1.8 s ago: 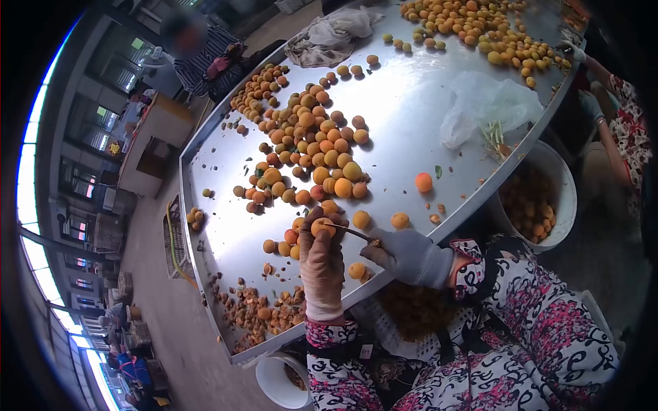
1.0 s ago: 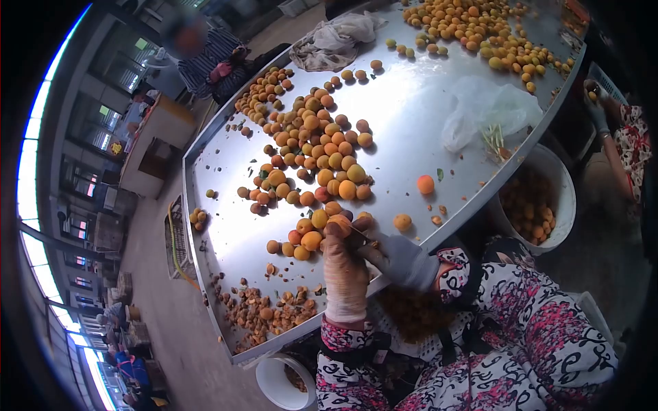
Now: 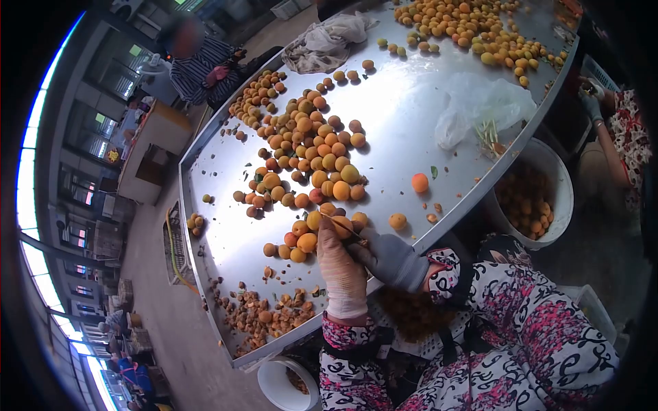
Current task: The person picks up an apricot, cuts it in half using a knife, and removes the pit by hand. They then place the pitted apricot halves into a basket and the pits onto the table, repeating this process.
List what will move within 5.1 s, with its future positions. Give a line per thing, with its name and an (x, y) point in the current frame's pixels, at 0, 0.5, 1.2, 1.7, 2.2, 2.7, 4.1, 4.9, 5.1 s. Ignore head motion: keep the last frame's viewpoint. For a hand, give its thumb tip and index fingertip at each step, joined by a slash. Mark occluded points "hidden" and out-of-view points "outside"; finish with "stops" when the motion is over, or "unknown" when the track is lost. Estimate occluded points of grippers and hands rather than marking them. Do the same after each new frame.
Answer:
curved knife with red handle: (360, 238) (374, 209) (378, 237) (402, 163) (412, 155) (400, 171) (394, 162) (366, 204) (370, 212)
orange apricot: (340, 227) (345, 227) (345, 240) (387, 241) (385, 244) (386, 236) (346, 232) hidden hidden
yellow-orange apricot: (398, 221) (398, 221) (398, 221) (398, 221) (398, 221) (398, 221) (398, 221) (358, 234) (335, 240)
left hand: (321, 224)/(340, 213) (351, 233)/(345, 220) (320, 230)/(347, 221) (369, 226)/(388, 222) (371, 238)/(391, 231) (370, 225)/(390, 215) (358, 232)/(356, 224) (370, 245)/(354, 217) (342, 242)/(332, 224)
right hand: (352, 249)/(358, 238) (360, 226)/(370, 234) (372, 252)/(370, 245) (375, 166)/(372, 174) (387, 156)/(387, 173) (368, 178)/(362, 180) (378, 163)/(377, 168) (356, 225)/(366, 226) (366, 224)/(370, 219)

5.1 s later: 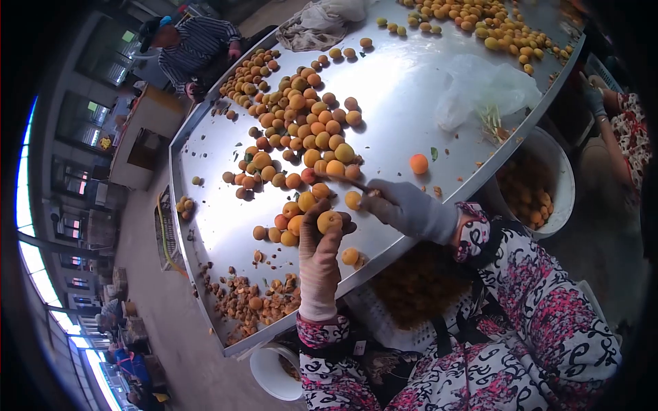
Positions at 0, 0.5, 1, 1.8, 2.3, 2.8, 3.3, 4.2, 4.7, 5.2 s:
curved knife with red handle: (368, 191) (368, 200) (360, 207) (361, 215) (361, 220) (357, 223) (357, 225) (357, 222) (373, 181) (356, 189)
yellow-orange apricot: (329, 222) (338, 229) (348, 230) (327, 225) (318, 216) (324, 212) (326, 211) (337, 207) (337, 214) (343, 221)
left hand: (336, 224)/(326, 204) (334, 233)/(342, 211) (331, 225)/(350, 214) (328, 234)/(318, 213) (308, 219)/(315, 198) (316, 215)/(324, 199) (319, 212)/(334, 198) (323, 201)/(331, 194) (333, 217)/(326, 199) (354, 197)/(355, 181)
right hand: (363, 204)/(367, 199) (365, 206)/(362, 220) (354, 215)/(353, 214) (362, 199)/(370, 191) (360, 233)/(368, 224) (353, 233)/(358, 226) (351, 236)/(353, 221) (351, 229)/(348, 224) (357, 193)/(359, 191) (350, 190)/(358, 186)

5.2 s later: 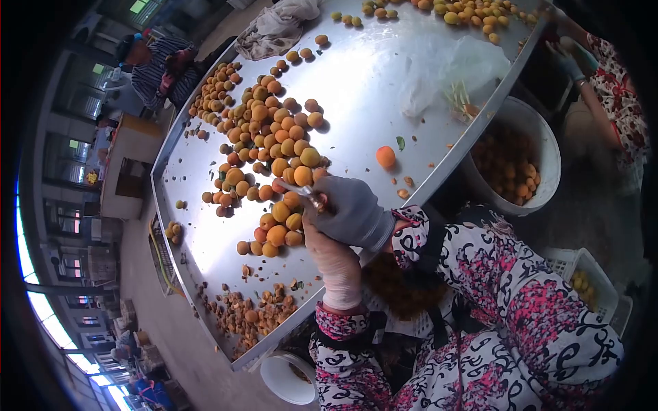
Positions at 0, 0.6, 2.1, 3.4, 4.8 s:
curved knife with red handle: (314, 198) (338, 171) (301, 288) (327, 190) (328, 229)
yellow-orange apricot: (304, 233) (313, 241) (348, 214) hidden hidden
bright red-orange apricot: (386, 156) (386, 156) (386, 156) (324, 215) (284, 226)
left hand: (310, 208)/(313, 190) (291, 231)/(326, 226) (333, 219)/(345, 201) (335, 227)/(309, 202) (267, 237)/(281, 212)
right hand: (307, 201)/(316, 195) (323, 180)/(333, 198) (304, 280)/(317, 271) (313, 210)/(331, 213) (327, 247)/(337, 238)

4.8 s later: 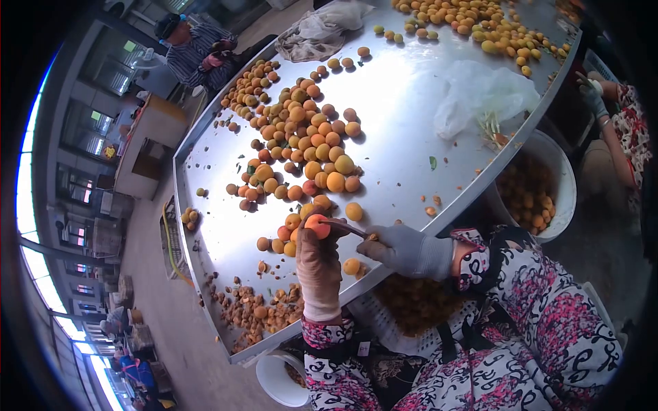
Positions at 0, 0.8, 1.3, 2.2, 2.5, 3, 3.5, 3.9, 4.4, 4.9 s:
curved knife with red handle: (364, 234) (361, 232) (362, 228) (374, 199) (382, 191) (388, 159) (384, 177) (406, 149) (392, 155) (376, 177)
bright red-orange apricot: (318, 226) (327, 221) (333, 217) (360, 237) (341, 248) (368, 242) (390, 243) (382, 241) (359, 232) hidden
left hand: (303, 233)/(318, 211) (305, 222)/(324, 204) (323, 221)/(332, 207) (376, 235)/(356, 214) (322, 241)/(346, 220) (353, 233)/(372, 222) (407, 244)/(391, 216) (371, 217)/(379, 232) (365, 230)/(351, 210) (310, 245)/(291, 226)
right hand: (361, 250)/(370, 244) (358, 244)/(360, 232) (358, 240)/(359, 224) (363, 221)/(369, 222) (373, 207)/(375, 218) (363, 178)/(364, 192) (356, 186)/(348, 184) (384, 148)/(391, 175) (368, 169)/(369, 168) (360, 188)/(362, 188)

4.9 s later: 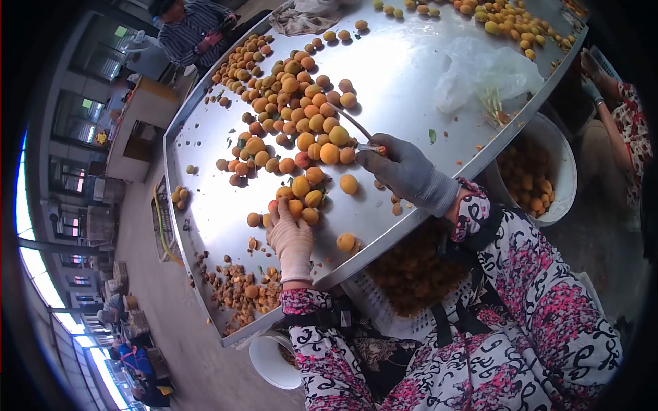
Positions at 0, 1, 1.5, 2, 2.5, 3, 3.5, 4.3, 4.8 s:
curved knife with red handle: (374, 144) (357, 176) (362, 176) (363, 190) (362, 183) (367, 202) (367, 215) (362, 208) (357, 214)
large orange apricot: (302, 208) (322, 203) (332, 201) (346, 216) (347, 206) (317, 210) (319, 208) (321, 193) (323, 200)
left hand: (302, 219)/(283, 200) (329, 214)/(312, 192) (353, 207)/(325, 178) (343, 227)/(351, 198) (356, 208)/(353, 195) (312, 222)/(317, 189) (310, 212)/(320, 185) (295, 192)/(317, 172) (308, 188)/(324, 177)
right hand: (357, 155)/(358, 157) (345, 192)/(357, 186) (350, 182)/(361, 198) (357, 201)/(354, 198) (358, 193)/(367, 187) (362, 213)/(371, 211) (362, 229)/(363, 221) (354, 218)/(365, 215) (354, 223)/(367, 210)

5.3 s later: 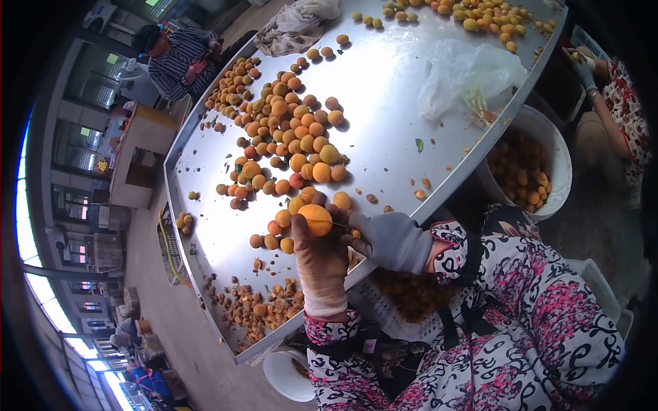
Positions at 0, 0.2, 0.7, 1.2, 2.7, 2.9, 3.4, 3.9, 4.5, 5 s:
curved knife with red handle: (350, 228) (350, 228) (349, 229) (347, 228) (399, 293) (379, 246) (350, 140) (369, 127) (341, 159) (329, 212)
large orange apricot: (315, 220) (315, 220) (313, 223) (312, 222) (368, 329) (351, 306) (354, 236) (353, 240) (357, 242) hidden
left hand: (290, 219)/(323, 199) (295, 221)/(321, 200) (305, 229)/(313, 198) (307, 233)/(310, 197) (364, 338)/(369, 301) (333, 300)/(355, 274) (335, 215)/(356, 204) (337, 214)/(362, 219) (357, 222)/(354, 213) (325, 209)/(338, 196)
right hand: (345, 238)/(353, 221) (344, 239)/(352, 224) (342, 241)/(349, 237) (339, 240)/(344, 234) (393, 308)/(397, 306) (361, 272)/(372, 282) (309, 152)/(312, 157) (350, 127)/(358, 154) (314, 172)/(319, 191) (329, 231)/(331, 207)

